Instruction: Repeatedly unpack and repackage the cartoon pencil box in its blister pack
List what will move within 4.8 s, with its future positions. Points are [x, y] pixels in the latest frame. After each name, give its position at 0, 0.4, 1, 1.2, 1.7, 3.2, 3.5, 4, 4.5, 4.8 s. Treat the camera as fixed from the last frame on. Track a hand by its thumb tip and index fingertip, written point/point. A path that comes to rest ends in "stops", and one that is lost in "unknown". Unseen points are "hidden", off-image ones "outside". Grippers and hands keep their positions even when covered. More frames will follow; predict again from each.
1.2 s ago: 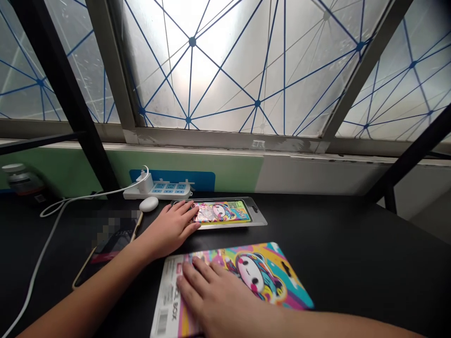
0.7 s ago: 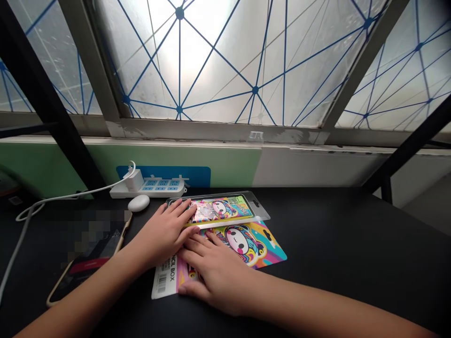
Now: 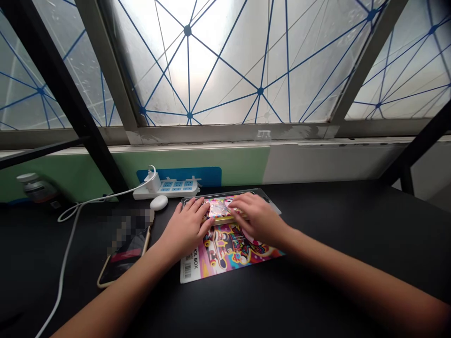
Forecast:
green cartoon pencil box: [225, 207] [223, 207] [216, 208] [224, 206] [225, 260] [244, 263] [241, 258] [238, 254] [233, 254] [228, 253]
left hand: [212, 219]/[211, 205] [212, 219]/[210, 203] [200, 208]/[197, 187] [205, 219]/[203, 207] [195, 287]/[195, 262] [197, 294]/[180, 235] [192, 274]/[181, 239] [195, 274]/[193, 261] [195, 279]/[186, 238] [192, 276]/[187, 234]
right hand: [231, 218]/[226, 214] [234, 213]/[235, 200] [238, 211]/[237, 197] [255, 209]/[246, 197] [265, 276]/[249, 249] [281, 219]/[283, 236] [300, 227]/[278, 224] [279, 237]/[272, 231] [263, 236]/[259, 232] [228, 234]/[224, 234]

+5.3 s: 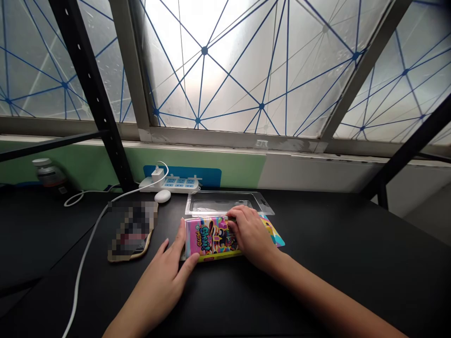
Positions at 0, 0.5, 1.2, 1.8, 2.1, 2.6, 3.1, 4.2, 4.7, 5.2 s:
colorful printed backing card: [236, 231] [236, 231] [236, 231] [236, 231] [236, 231] [236, 236] [241, 247] [284, 230] [285, 227] [295, 223]
green cartoon pencil box: [225, 237] [230, 241] [230, 239] [231, 190] [229, 199] [229, 201] [217, 204] [210, 215] stops
clear plastic blister tray: [228, 203] [228, 203] [228, 203] [228, 203] [228, 203] [232, 203] [219, 204] [212, 213] stops
left hand: [194, 252]/[189, 222] [195, 261]/[192, 229] [191, 252]/[183, 220] [214, 195]/[203, 179] [212, 207]/[203, 192] [233, 210]/[228, 195] [216, 217]/[215, 201] [215, 220]/[214, 213] [217, 221]/[218, 210] [216, 222]/[219, 209]
right hand: [230, 219]/[225, 219] [288, 276]/[268, 235] [272, 254]/[266, 226] [259, 202]/[257, 188] [256, 210]/[252, 198] [236, 258]/[226, 237] [237, 241]/[236, 232] [273, 211]/[279, 219] [259, 211]/[261, 211] [267, 210]/[271, 210]

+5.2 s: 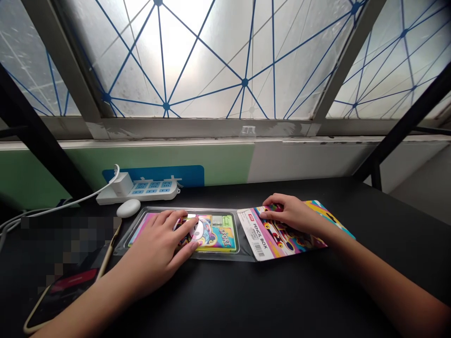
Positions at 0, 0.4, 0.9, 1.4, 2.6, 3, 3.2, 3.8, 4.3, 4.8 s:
colorful printed backing card: [295, 228] [290, 240] [293, 239] [282, 237] [223, 236] [223, 229] [217, 222] [222, 231] [225, 244] [229, 258]
green cartoon pencil box: [187, 232] [189, 238] [209, 241] [211, 242] hidden hidden hidden [216, 220] [221, 227] [222, 234]
clear plastic blister tray: [187, 235] [190, 240] [212, 241] [197, 249] hidden hidden hidden [210, 221] [219, 229] [219, 237]
left hand: [194, 241]/[199, 220] [201, 247]/[204, 227] [183, 223]/[195, 228] [157, 213]/[177, 202] [165, 217]/[158, 200] [166, 205]/[168, 208] [154, 200]/[162, 200] [151, 201]/[167, 210] [186, 233]/[192, 216] [191, 257]/[196, 219]
right hand: [259, 213]/[263, 211] [250, 218]/[256, 217] [259, 219]/[266, 219] [252, 219]/[250, 209] [251, 215]/[255, 207] [255, 212]/[267, 202] [257, 215]/[273, 205] [266, 231]/[284, 234] [271, 246]/[273, 233] [259, 242]/[270, 241]

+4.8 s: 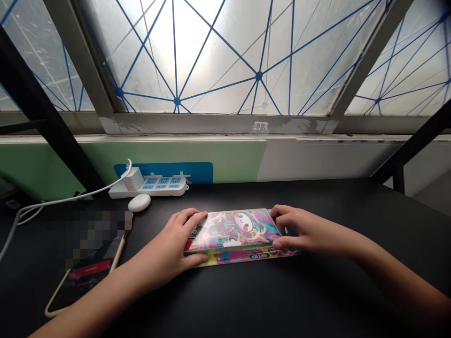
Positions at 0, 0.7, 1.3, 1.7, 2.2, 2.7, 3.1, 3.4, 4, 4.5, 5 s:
colorful printed backing card: [241, 256] [237, 202] [219, 229] [221, 229] [243, 226] [268, 226] [282, 224] [294, 222] [331, 208] [235, 274] [231, 270]
green cartoon pencil box: [233, 231] [236, 229] hidden hidden hidden [202, 232] [215, 228] [211, 226] [213, 219] stops
clear plastic blister tray: [235, 234] [238, 230] hidden hidden hidden [202, 241] [215, 232] [213, 229] [215, 220] [221, 219] [223, 217]
left hand: [201, 253]/[206, 215] [209, 242]/[209, 199] [200, 250]/[207, 234] [216, 263]/[209, 216] [216, 260]/[208, 213] [215, 260]/[209, 211] [216, 258]/[208, 215] [207, 253]/[204, 212] [199, 229]/[198, 207] [195, 222]/[201, 208] [199, 226]/[202, 208]
right hand: [273, 241]/[284, 241] [269, 231]/[272, 205] [256, 240]/[245, 229] [248, 265]/[232, 223] [273, 247]/[258, 225] [267, 249]/[249, 224] [252, 267]/[236, 220] [282, 235]/[249, 217] [310, 211]/[272, 189] [181, 322]/[177, 273] [177, 324]/[176, 273]

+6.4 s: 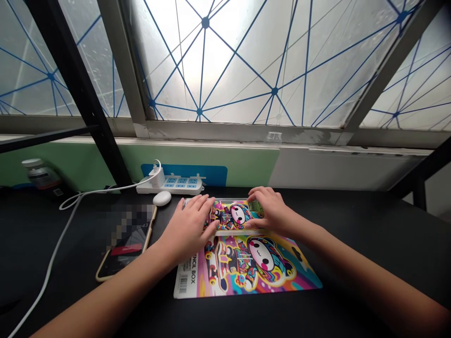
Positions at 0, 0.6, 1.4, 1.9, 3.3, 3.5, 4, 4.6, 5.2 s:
green cartoon pencil box: [233, 216] [255, 217] [265, 290] [272, 290] [261, 281] [262, 282] [261, 278] [269, 287] [270, 272]
left hand: [217, 220]/[215, 200] [220, 222]/[226, 207] [209, 307]/[213, 244] [209, 308]/[199, 225] [217, 288]/[213, 235] [217, 318]/[214, 236] [214, 301]/[210, 228] [215, 289]/[212, 239] [196, 265]/[208, 236]
right hand: [244, 224]/[248, 205] [268, 225]/[266, 212] [275, 324]/[272, 254] [263, 226]/[278, 234] [258, 257]/[260, 249] [258, 255]/[262, 253] [258, 241]/[262, 244] outside/[298, 314] [314, 275]/[298, 236]

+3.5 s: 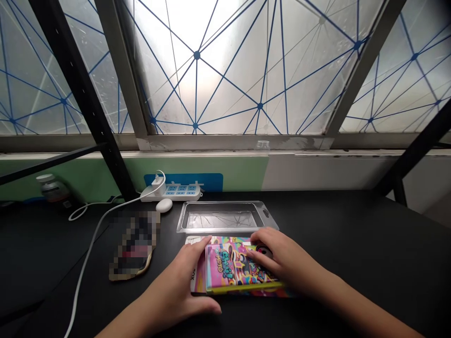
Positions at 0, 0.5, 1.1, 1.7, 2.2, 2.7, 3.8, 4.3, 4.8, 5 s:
colorful printed backing card: [241, 282] [241, 282] [241, 282] [241, 282] [241, 282] [241, 282] [243, 252] [240, 265] [275, 251] [288, 230]
green cartoon pencil box: [247, 266] [245, 261] [251, 268] [252, 257] [244, 224] [226, 213] [227, 216] [219, 215] [217, 220] [213, 223]
clear plastic blister tray: [226, 217] [226, 217] [226, 217] [226, 217] [226, 217] [226, 217] [232, 214] [222, 214] [220, 218] [215, 224]
left hand: [215, 304]/[211, 235] [213, 290]/[207, 228] [213, 278]/[210, 238] [195, 258]/[206, 236] [211, 235]/[190, 198] [208, 220]/[200, 203] [223, 224]/[220, 210] [213, 232]/[212, 211] [213, 230]/[215, 220] [214, 230]/[215, 223]
right hand: [249, 250]/[253, 248] [248, 237]/[253, 240] outside/[280, 294] [296, 265]/[284, 232] [283, 240]/[278, 208] [253, 221]/[252, 201] [242, 283]/[228, 245] [242, 248]/[250, 246] [267, 223]/[283, 234] [277, 220]/[294, 224]

